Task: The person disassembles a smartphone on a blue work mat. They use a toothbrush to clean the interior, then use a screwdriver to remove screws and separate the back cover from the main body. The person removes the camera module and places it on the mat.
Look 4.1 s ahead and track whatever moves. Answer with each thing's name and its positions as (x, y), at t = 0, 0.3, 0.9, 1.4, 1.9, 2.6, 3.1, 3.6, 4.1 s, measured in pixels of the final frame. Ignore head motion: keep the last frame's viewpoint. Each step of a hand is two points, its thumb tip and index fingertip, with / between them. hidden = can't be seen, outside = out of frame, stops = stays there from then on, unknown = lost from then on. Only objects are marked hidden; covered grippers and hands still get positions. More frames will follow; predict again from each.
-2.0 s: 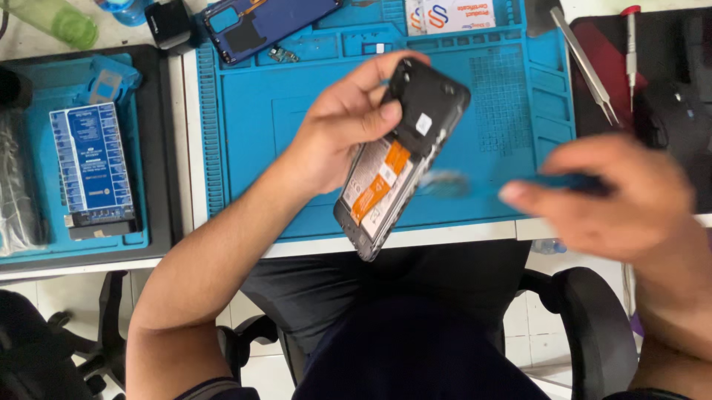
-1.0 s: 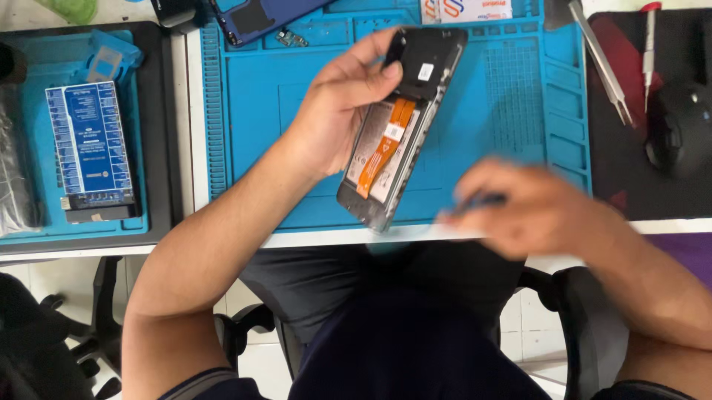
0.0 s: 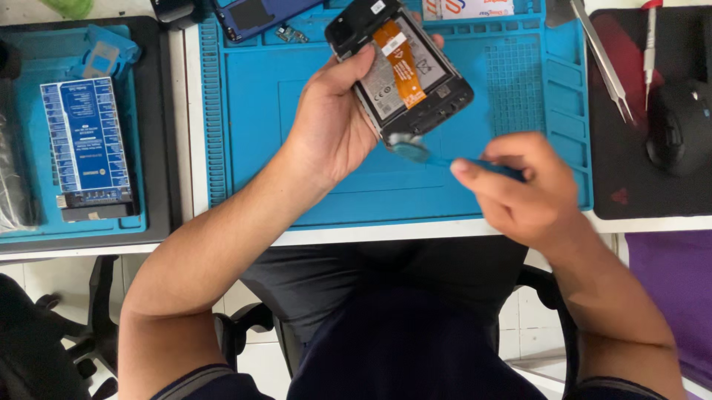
opened black smartphone: (398, 69) (394, 67) (385, 61) (362, 77) (409, 101) (408, 94) (412, 96) (375, 73) (422, 88)
blue toothbrush: (458, 163) (487, 141) (444, 155) (464, 177) (479, 110) (442, 176) (460, 151) (636, 17) (606, 45)
left hand: (367, 44)/(404, 20) (363, 45)/(403, 22) (356, 40)/(381, 7) (311, 20)/(383, 43) (409, 57)/(438, 30) (403, 55)/(432, 30) (405, 58)/(438, 39) (326, 7)/(405, 23) (388, 86)/(387, 53)
right hand: (472, 170)/(466, 169) (479, 152)/(474, 148) (454, 164)/(450, 159) (478, 182)/(460, 179) (493, 124)/(467, 123) (472, 178)/(433, 181) (475, 137)/(460, 144) (560, 29)/(570, 7) (444, 145)/(439, 53)

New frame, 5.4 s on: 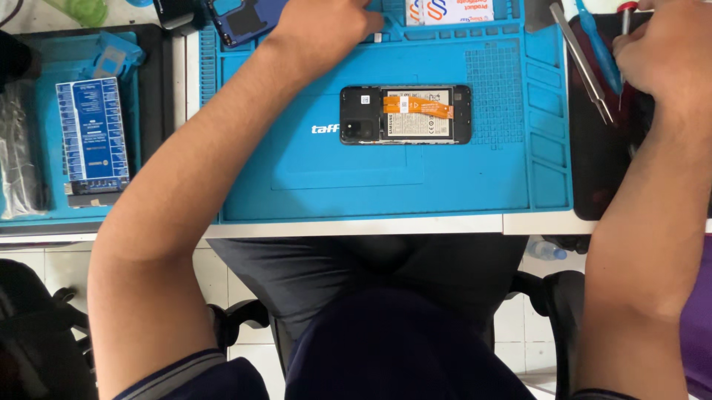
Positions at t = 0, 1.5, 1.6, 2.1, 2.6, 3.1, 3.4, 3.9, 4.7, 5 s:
opened black smartphone: (405, 114) (405, 114) (405, 114) (419, 137) (425, 135) stops
silver screwdriver with red cap: (626, 24) (428, 73) (428, 86) (437, 103) (472, 60) (477, 52) (475, 55) stops
left hand: (355, 34)/(370, 27) (372, 71)/(375, 62) (369, 71)/(372, 64) (377, 84)/(380, 82) (394, 106)/(392, 106) (401, 113)/(398, 110) (404, 118)/(406, 100) (408, 119)/(407, 100) (409, 119)/(411, 114) (408, 117)/(410, 114)
right hand: (611, 31)/outside (427, 126)/(433, 74) (427, 164)/(433, 90) (441, 177)/(441, 104) (474, 73)/(461, 81) (458, 78)/(490, 49) (449, 90)/(524, 2) (451, 98)/(531, 10) (448, 97)/(528, 17) (449, 97)/(528, 16)

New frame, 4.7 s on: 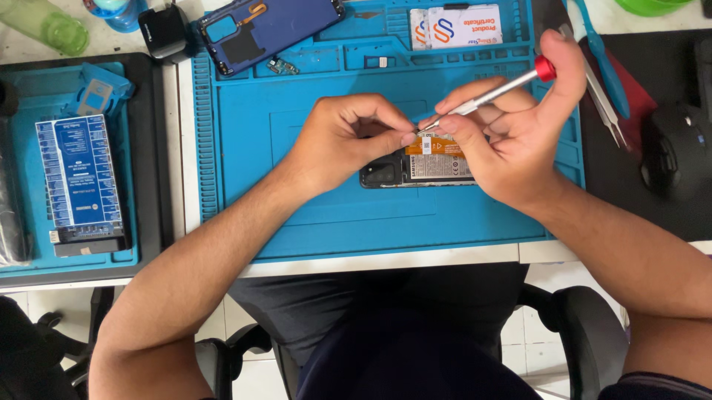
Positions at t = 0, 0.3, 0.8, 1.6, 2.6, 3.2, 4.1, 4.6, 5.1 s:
silver screwdriver with red cap: (487, 97) (489, 95) (489, 93) (491, 98) (487, 100) (490, 99) (482, 99) (482, 93) (458, 85)
left hand: (407, 139)/(409, 134) (406, 137)/(408, 134) (401, 125)/(402, 123) (402, 128)/(416, 118) (400, 120)/(408, 125) (402, 121)/(407, 123) (401, 116)/(408, 119) (373, 81)/(378, 86) (345, 49)/(355, 78)
right hand: (449, 117)/(541, 43) (450, 118)/(540, 42) (453, 114)/(551, 34) (453, 115)/(554, 41) (451, 112)/(539, 43) (451, 110)/(548, 40) (447, 112)/(525, 49) (446, 109)/(516, 45) (432, 103)/(485, 49)

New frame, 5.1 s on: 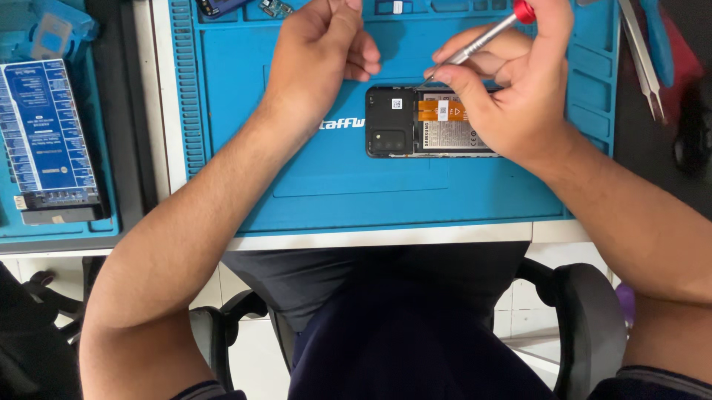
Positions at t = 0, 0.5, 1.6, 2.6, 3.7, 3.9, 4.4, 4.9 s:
silver screwdriver with red cap: (481, 42) (450, 50) (430, 51) (428, 62) (432, 43) (436, 37) (468, 9) (467, 10)
left hand: outside/(361, 33) outside/(356, 29) (378, 24)/(373, 45) (386, 46)/(375, 56) (378, 27)/(372, 65) (381, 17)/(377, 59) (392, 31)/(390, 75) (394, 33)/(392, 76)
right hand: (448, 64)/outside (447, 57)/(470, 4) (437, 50)/(421, 13) (421, 73)/(416, 28) (422, 55)/outside (420, 60)/outside (475, 9)/outside (473, 14)/outside

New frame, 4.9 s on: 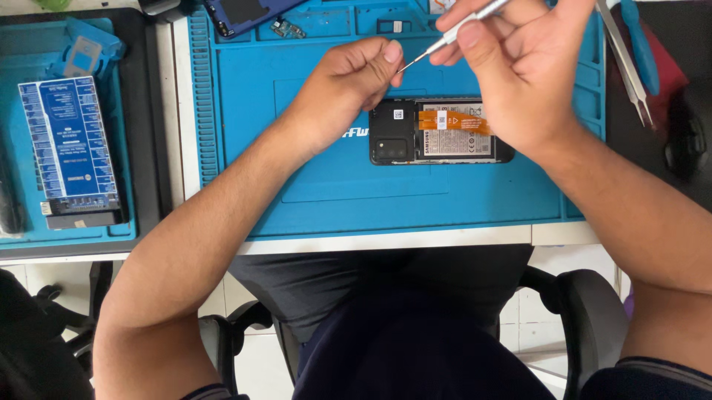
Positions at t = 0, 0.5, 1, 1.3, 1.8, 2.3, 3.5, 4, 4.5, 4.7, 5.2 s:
silver screwdriver with red cap: (465, 26) (466, 26) (467, 26) (465, 25) (466, 26) (469, 20) (467, 20) (455, 81) (427, 124) (420, 143) (420, 149)
left hand: (396, 47)/(395, 88) (398, 51)/(395, 87) (397, 55)/(393, 88) (396, 53)/(394, 79) (396, 56)/(393, 82) (398, 60)/(391, 74) (396, 50)/(398, 68) (334, 53)/(363, 22) (321, 48)/(336, 43) (329, 55)/(339, 50) (348, 110)/(346, 110)
right hand: (471, 30)/outside (467, 23)/outside (467, 29)/outside (463, 31)/outside (464, 33)/outside (466, 29)/outside (462, 28)/outside (443, 98)/(469, 28) (416, 143)/(410, 89) (424, 153)/(408, 127) (432, 153)/(403, 143)

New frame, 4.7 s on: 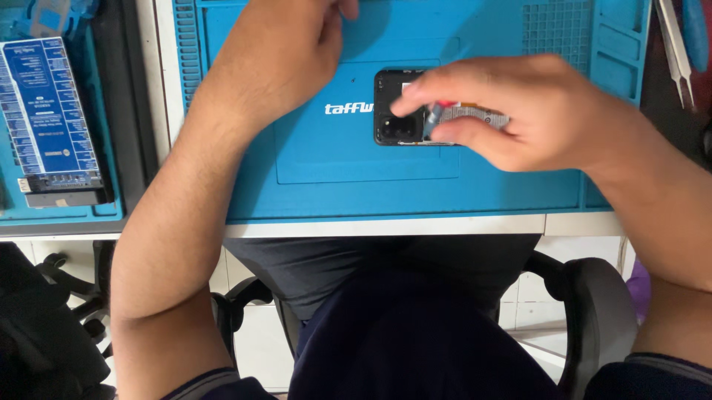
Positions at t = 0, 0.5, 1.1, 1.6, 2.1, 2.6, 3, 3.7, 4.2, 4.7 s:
silver screwdriver with red cap: (432, 120) (431, 126) (437, 98) (420, 115) (426, 104) (423, 108) (421, 110) (440, 77) (437, 85) (495, 8)
left hand: (329, 15)/(342, 9) (351, 81)/(349, 80) (329, 62)/(351, 32) (349, 34)/(364, 23) (349, 32)/(364, 15) (348, 37)/(365, 20) (354, 35)/(365, 24) (370, 45)/(376, 19) (391, 57)/(394, 41) (409, 58)/(405, 35)
right hand: (435, 131)/(418, 101) (443, 131)/(412, 119) (427, 123)/(410, 80) (414, 135)/(405, 93) (406, 125)/(411, 86) (410, 139)/(411, 104) (415, 124)/(409, 98) (403, 112)/(415, 103) (429, 100)/(423, 59) (512, 6)/outside

